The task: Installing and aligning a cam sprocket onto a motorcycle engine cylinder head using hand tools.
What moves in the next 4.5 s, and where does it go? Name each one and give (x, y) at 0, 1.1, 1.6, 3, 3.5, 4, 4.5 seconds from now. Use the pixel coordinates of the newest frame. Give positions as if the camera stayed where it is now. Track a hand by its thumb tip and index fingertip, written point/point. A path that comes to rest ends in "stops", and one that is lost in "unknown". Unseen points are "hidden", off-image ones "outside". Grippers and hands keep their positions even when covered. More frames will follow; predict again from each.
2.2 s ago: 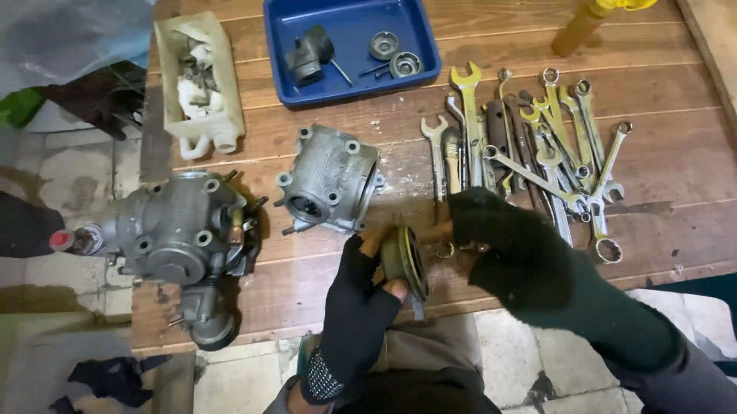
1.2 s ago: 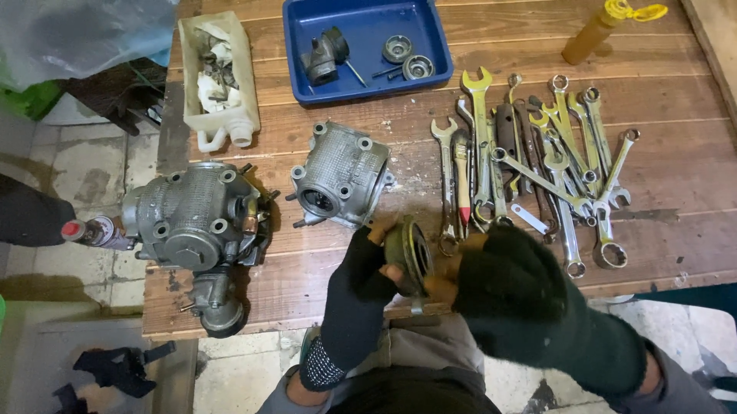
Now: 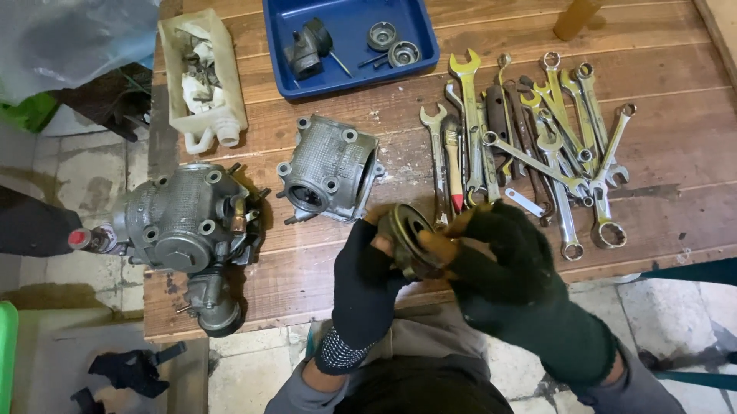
round metal cam cover: (411, 239) (433, 248) (434, 247) (443, 257) (437, 252) (425, 232) (437, 268)
left hand: (414, 248)/(394, 208) (430, 250)/(448, 240) (420, 239)/(438, 225) (419, 243)/(419, 203) (397, 245)/(400, 194) (389, 237)/(384, 191) (406, 253)/(387, 199)
right hand: (451, 252)/(435, 233) (540, 239)/(519, 231) (497, 260)/(471, 221) (476, 314)/(444, 258) (500, 260)/(460, 221) (462, 339)/(439, 261) (468, 272)/(441, 215)

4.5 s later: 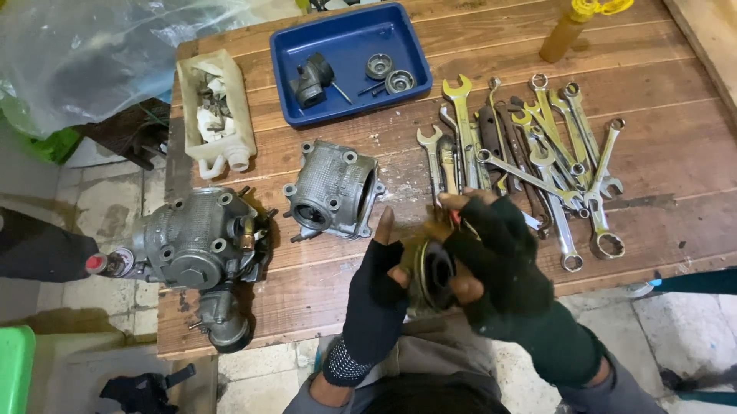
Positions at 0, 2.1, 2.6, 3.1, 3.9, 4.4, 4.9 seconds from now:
round metal cam cover: (431, 276) (371, 37) hidden hidden (387, 144) (399, 139) (399, 139)
cylinder head with cam sprocket: (335, 191) (335, 191) (335, 191) (335, 191) (345, 203) (338, 211) (356, 240)
left hand: (402, 264)/(384, 213) (319, 297)/(298, 270) (355, 327)/(345, 303) (329, 277)/(305, 245) (350, 241)/(311, 198) (316, 241)/(296, 206) (315, 247)/(299, 216)
right hand: (457, 277)/(431, 226) (376, 69)/(376, 48) unknown

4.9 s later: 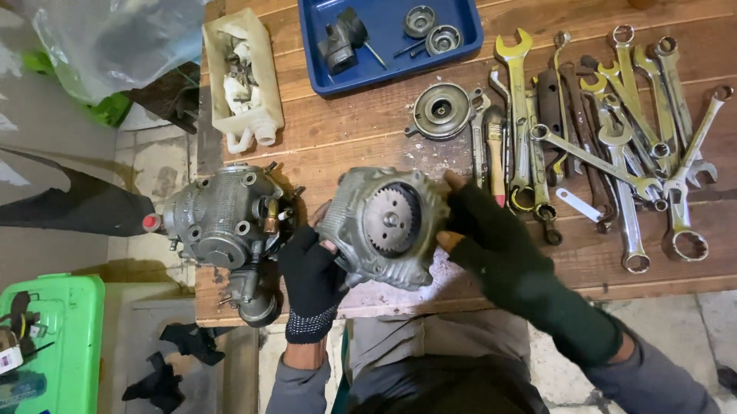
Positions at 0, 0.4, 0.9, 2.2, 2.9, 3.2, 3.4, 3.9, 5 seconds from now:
cylinder head with cam sprocket: (386, 228) (387, 239) (384, 244) (384, 255) (374, 250) (372, 241) (371, 234) (370, 235) (367, 211)
left hand: (342, 232)/(327, 198) (346, 230)/(336, 195) (344, 220)/(337, 188) (321, 259)/(304, 213) (351, 255)/(322, 198) (347, 244)/(337, 184) (346, 238)/(341, 185) (344, 242)/(343, 185) (345, 223)/(348, 163)
right hand: (437, 240)/(448, 170) (434, 245)/(447, 186) (433, 262)/(449, 202) (432, 289)/(451, 222) (435, 314)/(454, 243) (427, 314)/(447, 235) (431, 309)/(448, 238) (455, 288)/(444, 270) (448, 242)/(476, 176)

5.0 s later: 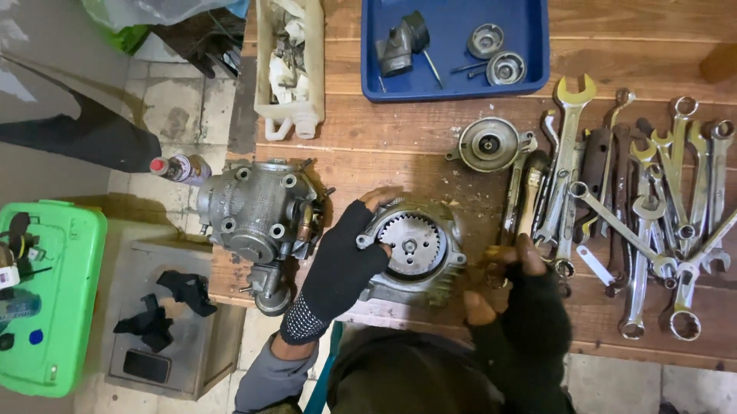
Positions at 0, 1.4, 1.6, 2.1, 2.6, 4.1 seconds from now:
cylinder head with cam sprocket: (410, 251) (459, 234) (460, 235) (453, 237) stops
dark ring wrench: (565, 282) (565, 282) (565, 282) (565, 282) hidden (573, 261)
left hand: (384, 252)/(398, 193) (446, 226)/(434, 173) (436, 229)/(446, 177) (439, 236)/(430, 185) (435, 231)/(426, 188) (427, 232)/(423, 186)
right hand: (479, 293)/(524, 244) (566, 254)/(582, 240) (592, 278)/(595, 270) (500, 311)/(522, 269) (549, 262)/(576, 246) (572, 317)/(592, 315)

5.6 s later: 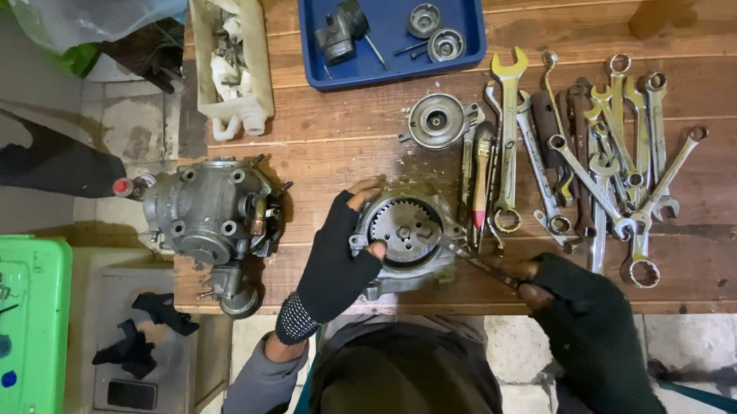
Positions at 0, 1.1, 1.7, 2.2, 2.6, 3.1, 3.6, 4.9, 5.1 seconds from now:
cylinder head with cam sprocket: (405, 239) (404, 245) (411, 225) (404, 222) stops
dark ring wrench: (489, 268) (462, 252) (543, 214) (534, 236) stops
yellow-tinted combination wrench: (590, 184) (590, 184) (590, 184) (590, 184) (590, 184) (578, 174) (539, 169) (527, 181) (527, 181)
left hand: (383, 241)/(380, 189) (374, 253)/(408, 227) (387, 221)/(406, 205) (392, 218)/(398, 206) (396, 213)/(403, 203) (392, 211)/(397, 202) (390, 211)/(395, 200) stops
right hand: (527, 286)/(517, 276) (523, 268)/(506, 260) (547, 254)/(554, 223) (524, 248)/(533, 241) (595, 216)/(601, 200) (598, 207)/(609, 195) (541, 218)/(572, 191) (617, 216)/(635, 195) (647, 220)/(648, 185)

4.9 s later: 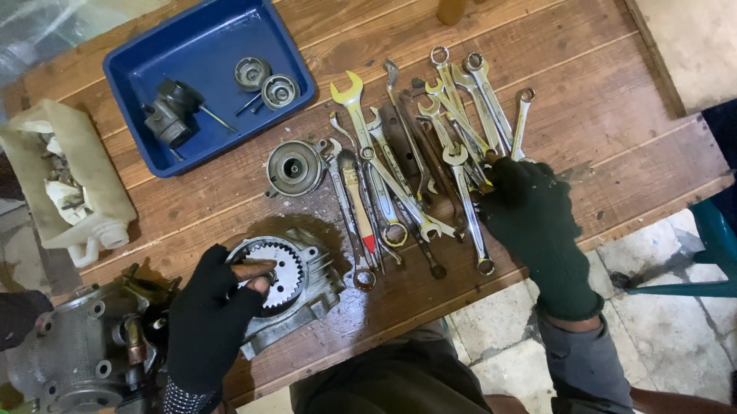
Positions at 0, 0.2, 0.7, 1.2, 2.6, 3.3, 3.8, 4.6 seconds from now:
silver combination wrench: hidden hidden (488, 152) (424, 260) (324, 254) (375, 243) (468, 185) (480, 180)
left hand: (261, 280)/(269, 261) (259, 281)/(265, 262) (259, 280)/(271, 264) (246, 286)/(260, 264) (259, 289)/(263, 270) (259, 301)/(268, 281) (255, 292)/(265, 273) (255, 287)/(260, 268)
right hand: (482, 194)/(488, 169) (502, 192)/(493, 158) (518, 173)/(508, 154) (480, 239)/(476, 219) (366, 230)/(366, 232) (422, 239)/(419, 237) (516, 196)/(520, 174) (491, 200)/(493, 171)

